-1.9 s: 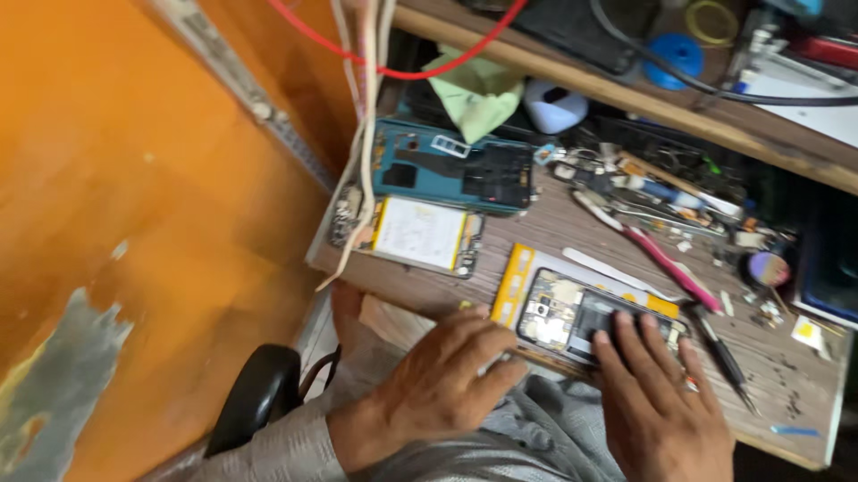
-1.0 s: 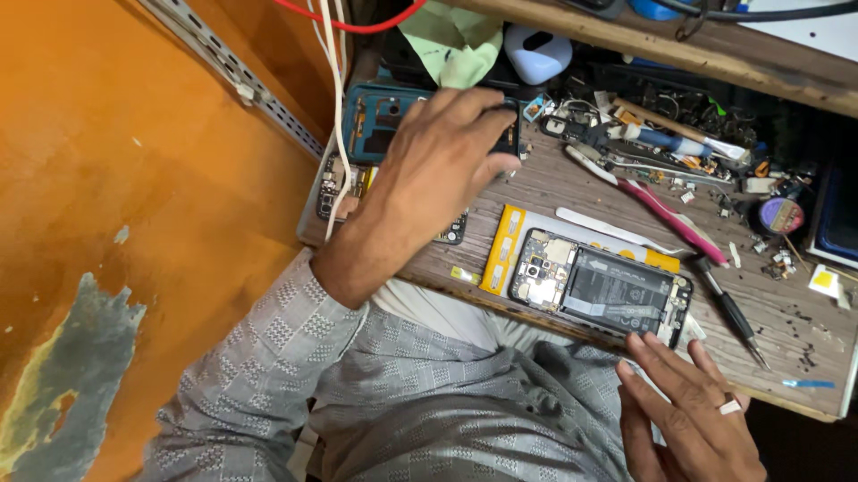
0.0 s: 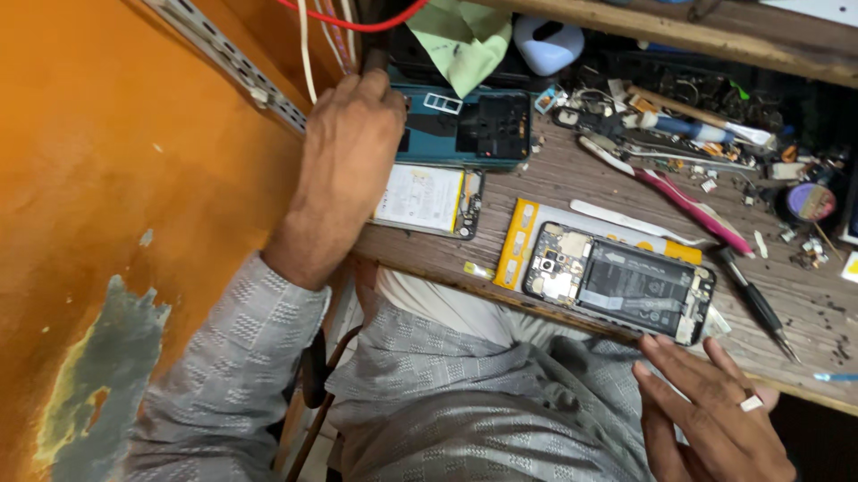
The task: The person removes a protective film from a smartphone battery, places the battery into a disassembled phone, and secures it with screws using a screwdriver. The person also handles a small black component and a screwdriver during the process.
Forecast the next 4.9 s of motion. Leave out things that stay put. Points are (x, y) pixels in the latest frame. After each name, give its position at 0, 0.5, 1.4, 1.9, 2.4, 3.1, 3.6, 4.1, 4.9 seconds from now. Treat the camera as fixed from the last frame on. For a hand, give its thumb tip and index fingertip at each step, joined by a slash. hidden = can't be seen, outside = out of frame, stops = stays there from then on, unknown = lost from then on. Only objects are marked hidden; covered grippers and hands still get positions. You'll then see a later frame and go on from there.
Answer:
black plastic motherboard cover: (500, 126) (500, 126) hidden hidden hidden (613, 250) (529, 183) (437, 109) (463, 112)
small round sensor with orange flex cable: hidden hidden hidden hidden hidden (475, 294) (465, 312) (441, 294) (431, 285)
left hand: (383, 116)/(385, 110) (416, 128)/(407, 124) (408, 185)/(403, 169) unknown
right hand: (642, 388)/(640, 371) (667, 373)/(671, 359) (462, 151)/(491, 128) (525, 164)/(544, 132) (539, 212)/(550, 150) (658, 274)/(667, 214) (549, 136)/(535, 156) (432, 126)/(418, 91) (457, 129)/(468, 102)

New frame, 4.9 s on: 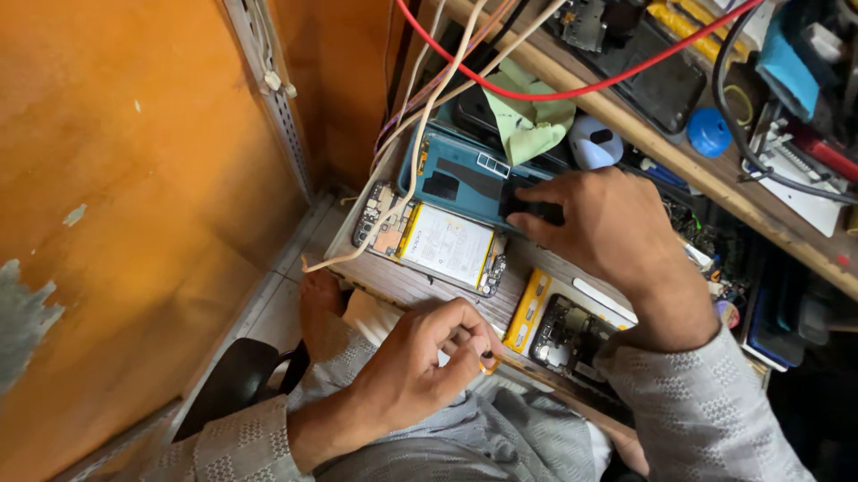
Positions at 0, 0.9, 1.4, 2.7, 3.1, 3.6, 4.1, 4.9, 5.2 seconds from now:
black plastic motherboard cover: (534, 209) (598, 351) (598, 348) (624, 343) (603, 357) (603, 361) (650, 383) (598, 460) (594, 468)
small round sensor with orange flex cable: (488, 360) (501, 369) (497, 365) (495, 359) (496, 360) (497, 359) (497, 363) (547, 410) (550, 431)
left hand: (479, 344)/(481, 344) (487, 359)/(484, 358) (486, 360)/(484, 356) (481, 358)/(481, 353) (483, 359)/(483, 353) (482, 360)/(482, 352) (484, 362)/(483, 357) (528, 405)/(526, 402) (538, 418)/(538, 414)
right hand: (521, 219)/(529, 197) (617, 355)/(607, 353) (618, 346)/(609, 345) (585, 337)/(585, 318) (569, 359)/(571, 327) (574, 355)/(577, 326) (607, 379)/(610, 350) (543, 448)/(556, 405) (550, 451)/(563, 413)

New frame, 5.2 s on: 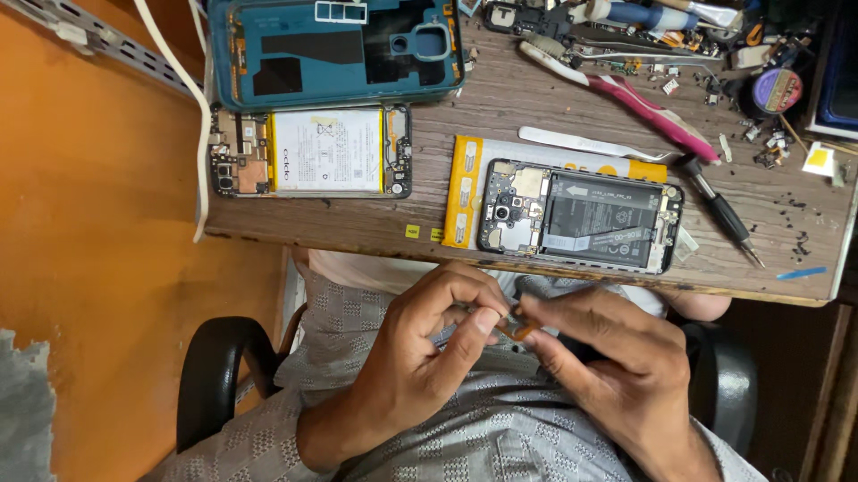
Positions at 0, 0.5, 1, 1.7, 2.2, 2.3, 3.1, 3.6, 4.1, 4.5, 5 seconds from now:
black plastic motherboard cover: (585, 351) (607, 340) (603, 340) (604, 381) hidden hidden hidden hidden hidden hidden (624, 210)
small round sensor with orange flex cable: (519, 324) (521, 321) (523, 315) (536, 325) (527, 337) (535, 328) (566, 193) (555, 186) stops
left hand: (490, 316)/(498, 309) (491, 313)/(505, 309) (497, 324)/(508, 306) (509, 367)/(516, 350) (510, 364)/(519, 341) (515, 350)/(524, 326) (519, 278)/(524, 199) (518, 283)/(525, 204) (520, 274)/(533, 197) (520, 273)/(530, 203) (510, 268)/(530, 189)
right hand: (531, 343)/(535, 298) (544, 333)/(539, 312) (549, 325)/(540, 316) (567, 324)/(548, 294) (543, 347)/(542, 320) (550, 340)/(556, 318) (578, 202)/(585, 193) (569, 210)/(572, 196) (566, 213)/(567, 196) (579, 209)/(589, 189) (568, 208)/(576, 175)

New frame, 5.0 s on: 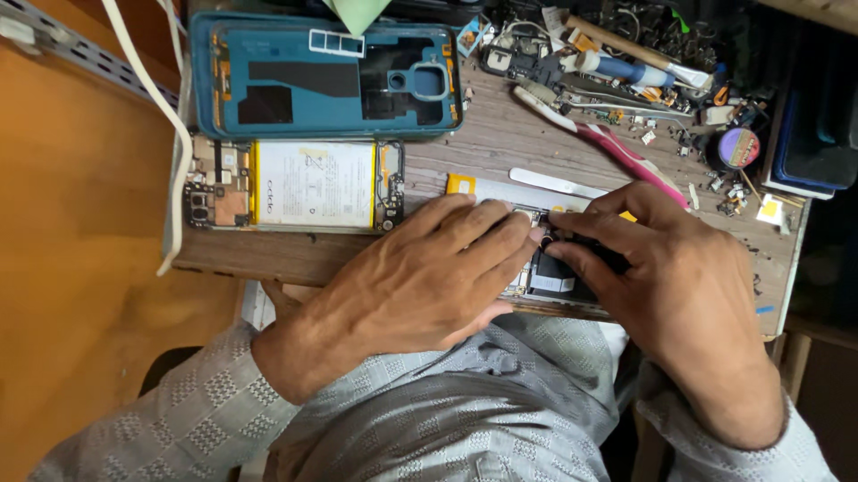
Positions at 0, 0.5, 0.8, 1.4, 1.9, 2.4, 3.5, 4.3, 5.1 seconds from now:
black plastic motherboard cover: (610, 260) (599, 296) (585, 307) (570, 302) (567, 300) (568, 300) (603, 294) hidden hidden
small round sensor with orange flex cable: (547, 238) (551, 250) (536, 258) stops
left hand: (500, 310)/(523, 236) (501, 310)/(521, 243) (495, 312)/(518, 244) (495, 313)/(518, 238) (492, 313)/(521, 240) (493, 312)/(521, 246) (491, 299)/(524, 248) (498, 285)/(515, 261) (502, 286)/(513, 255)
right hand: (558, 254)/(565, 223) (573, 260)/(574, 232) (562, 264)/(566, 241) (552, 261)/(562, 247) (549, 262)/(561, 248) (542, 269)/(550, 254) (575, 279)/(564, 249) (575, 283)/(549, 239) (567, 270)/(544, 239)

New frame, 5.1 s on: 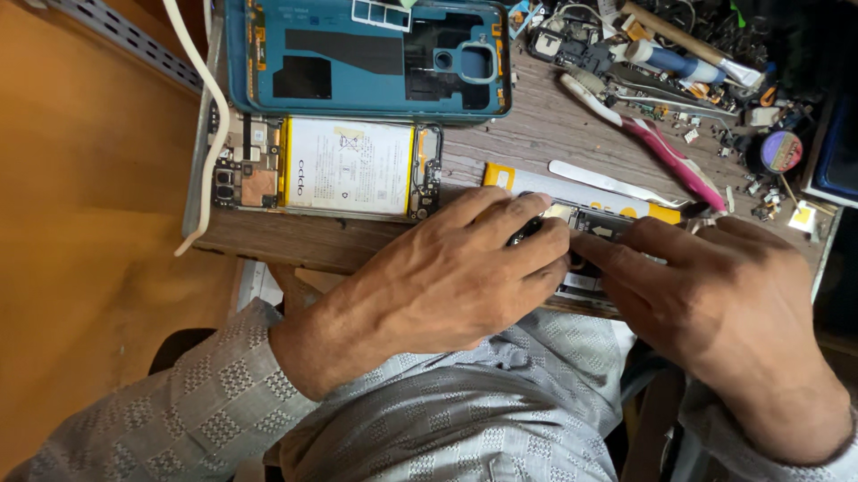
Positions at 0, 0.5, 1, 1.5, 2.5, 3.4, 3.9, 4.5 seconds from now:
black plastic motherboard cover: hidden hidden hidden hidden hidden (638, 337) (577, 308) (561, 318)
left hand: (541, 284)/(552, 253) (535, 279)/(557, 256) (529, 281)/(548, 259) (528, 277)/(552, 260) (525, 277)/(548, 257) (583, 353)/(601, 279) (549, 320)/(553, 269) (533, 338)/(543, 252)
right hand: (606, 271)/(586, 238) (611, 273)/(587, 233) (606, 282)/(582, 243) (632, 275)/(604, 231) (640, 285)/(596, 235) (667, 328)/(650, 268) (627, 325)/(626, 253) (556, 380)/(614, 274)

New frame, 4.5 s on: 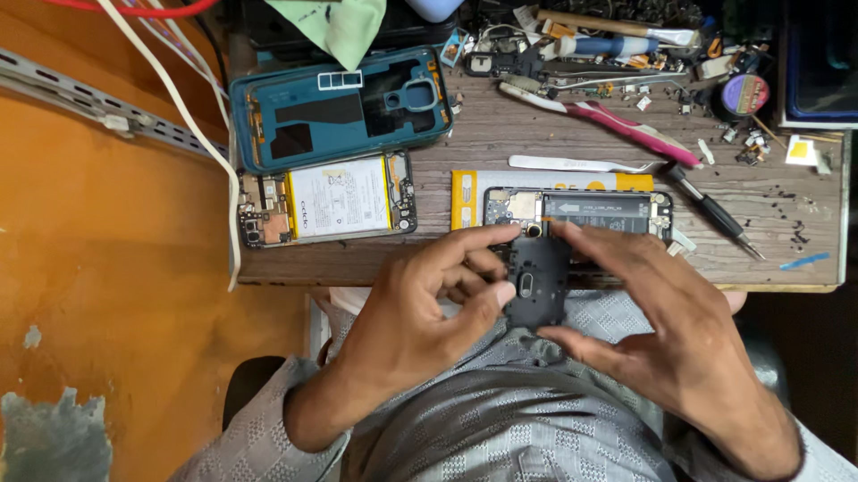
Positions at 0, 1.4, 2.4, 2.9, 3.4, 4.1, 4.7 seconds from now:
opened phone with black battery: (578, 225) (578, 225) (574, 230) (580, 229) (591, 231) (574, 333) (586, 436)
black plastic motherboard cover: (536, 283) (488, 237) (513, 229) (520, 227) (523, 234) (578, 265) (615, 403)
small round sensor with orange flex cable: (536, 229) (544, 229) (539, 231) (546, 233) (552, 242) (579, 305) (602, 441)
left hand: (510, 303)/(510, 227) (486, 299)/(471, 188) (512, 291)/(496, 202) (500, 342)/(505, 284) (488, 326)/(486, 275) (547, 388)/(540, 307) (580, 475)/(571, 431)
right hand: (552, 344)/(572, 232) (563, 259)/(564, 236) (539, 284)/(534, 191) (570, 280)/(561, 177) (578, 284)/(576, 196) (608, 341)/(596, 292) (635, 434)/(620, 372)

